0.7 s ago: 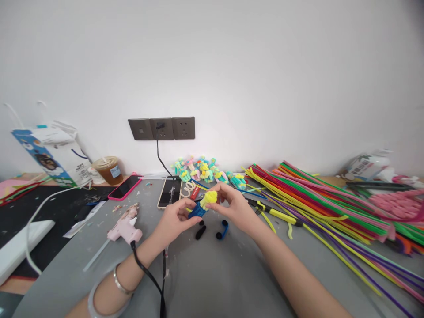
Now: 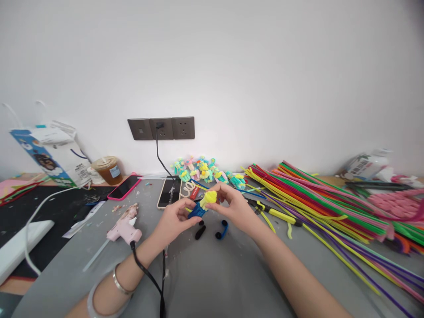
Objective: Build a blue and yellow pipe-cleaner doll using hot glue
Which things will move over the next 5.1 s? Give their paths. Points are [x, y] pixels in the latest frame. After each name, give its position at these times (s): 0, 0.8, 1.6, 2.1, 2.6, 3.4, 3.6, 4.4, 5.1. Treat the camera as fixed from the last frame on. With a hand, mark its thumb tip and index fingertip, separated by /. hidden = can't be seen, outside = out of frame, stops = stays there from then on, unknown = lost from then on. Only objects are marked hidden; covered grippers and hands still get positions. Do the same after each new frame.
blue and yellow pipe-cleaner doll: [204, 204] [203, 204] [189, 194] [189, 193] [187, 193] [200, 205] [201, 207] [203, 210] [200, 201]
left hand: [201, 219]/[195, 210] [201, 219]/[198, 207] [197, 206]/[194, 197] [194, 205]/[195, 193] [193, 204]/[199, 197] [200, 214]/[210, 208] [200, 216]/[211, 212] [202, 219]/[214, 217] [199, 213]/[198, 204]
right hand: [204, 203]/[211, 200] [204, 203]/[210, 198] [215, 187]/[220, 196] [202, 247]/[196, 243] unknown

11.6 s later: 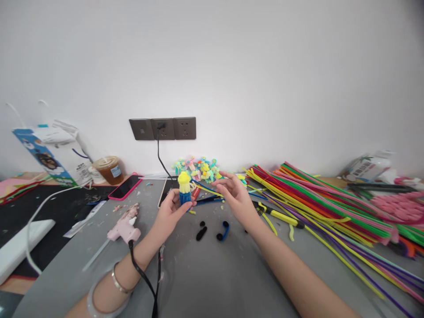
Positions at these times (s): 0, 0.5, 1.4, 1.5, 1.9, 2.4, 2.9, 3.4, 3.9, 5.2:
blue and yellow pipe-cleaner doll: [185, 190] [187, 191] [191, 194] [191, 194] [192, 194] [186, 189] stops
pink hot glue gun: [124, 228] [124, 228] [124, 228] [122, 226] [121, 222] [204, 175] [227, 186] [222, 190] stops
right hand: [218, 184]/[218, 174] [212, 202]/[222, 210] [133, 235]/[132, 221] [132, 236]/[131, 221] [130, 230]/[135, 214] [205, 183]/[195, 196] [228, 189]/[214, 195] [220, 198]/[210, 204] stops

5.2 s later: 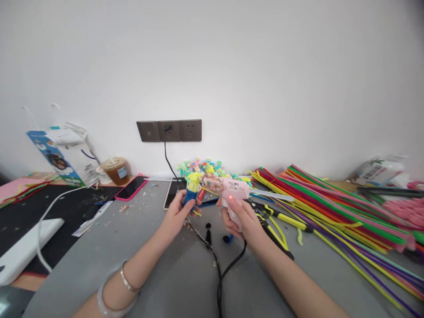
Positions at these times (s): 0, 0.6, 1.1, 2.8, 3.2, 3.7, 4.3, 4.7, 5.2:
blue and yellow pipe-cleaner doll: [191, 191] [191, 190] [191, 190] [197, 192] [199, 194] [199, 196] [200, 196] [203, 199] [203, 199]
pink hot glue gun: [231, 191] [232, 190] [233, 190] [135, 226] stops
curled blue pipe-cleaner piece: [229, 238] [229, 238] [229, 238] [229, 238] [226, 237] [227, 236] [231, 174] [221, 181] [227, 178]
left hand: [196, 199]/[195, 198] [196, 199]/[195, 198] [196, 199]/[195, 197] [201, 202]/[200, 199] [202, 201]/[201, 205] [203, 203]/[202, 205] [205, 204]/[204, 206] stops
right hand: [228, 197]/[220, 207] [229, 197]/[220, 206] [228, 196]/[220, 205] [182, 230]/[183, 228] [232, 240]/[228, 238] [228, 237]/[225, 237] [240, 175]/[240, 181] [229, 184]/[230, 187] [231, 184]/[231, 183]

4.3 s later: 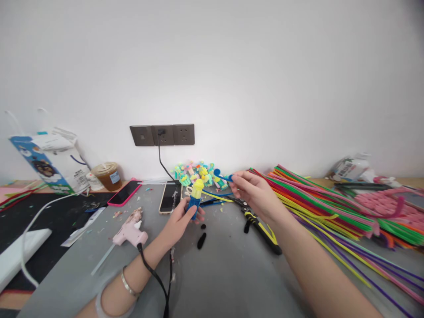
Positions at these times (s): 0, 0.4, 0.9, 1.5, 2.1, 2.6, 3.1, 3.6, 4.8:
blue and yellow pipe-cleaner doll: [195, 198] [198, 200] [198, 201] [200, 203] [200, 204] [201, 204] [200, 204] [198, 204] [194, 207]
curled blue pipe-cleaner piece: [223, 176] [214, 182] [219, 179] [211, 188] [212, 189] [213, 189] [213, 189] [211, 191] [209, 196]
left hand: [199, 205]/[198, 207] [200, 208]/[200, 208] [200, 208]/[200, 209] [201, 210]/[200, 210] [201, 211]/[201, 207] [202, 212]/[201, 208] [201, 212]/[200, 208] [201, 214]/[198, 208] [201, 209]/[198, 209]
right hand: [231, 176]/[232, 182] [221, 185]/[223, 188] [223, 185]/[224, 184] [215, 192]/[219, 193] [214, 194]/[220, 193] [214, 194]/[220, 194] [214, 194]/[219, 193] [212, 196]/[215, 192] [205, 204]/[213, 203]

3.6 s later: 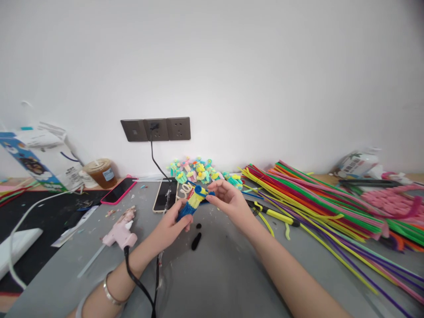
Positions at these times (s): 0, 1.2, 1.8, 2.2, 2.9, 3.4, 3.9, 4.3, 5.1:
blue and yellow pipe-cleaner doll: [192, 204] [187, 207] [187, 207] stops
curled blue pipe-cleaner piece: [202, 192] [199, 198] [197, 199] stops
right hand: [206, 196]/[210, 190] [198, 205]/[208, 203] [198, 205]/[206, 206] [198, 205]/[205, 207] [198, 206]/[205, 208] stops

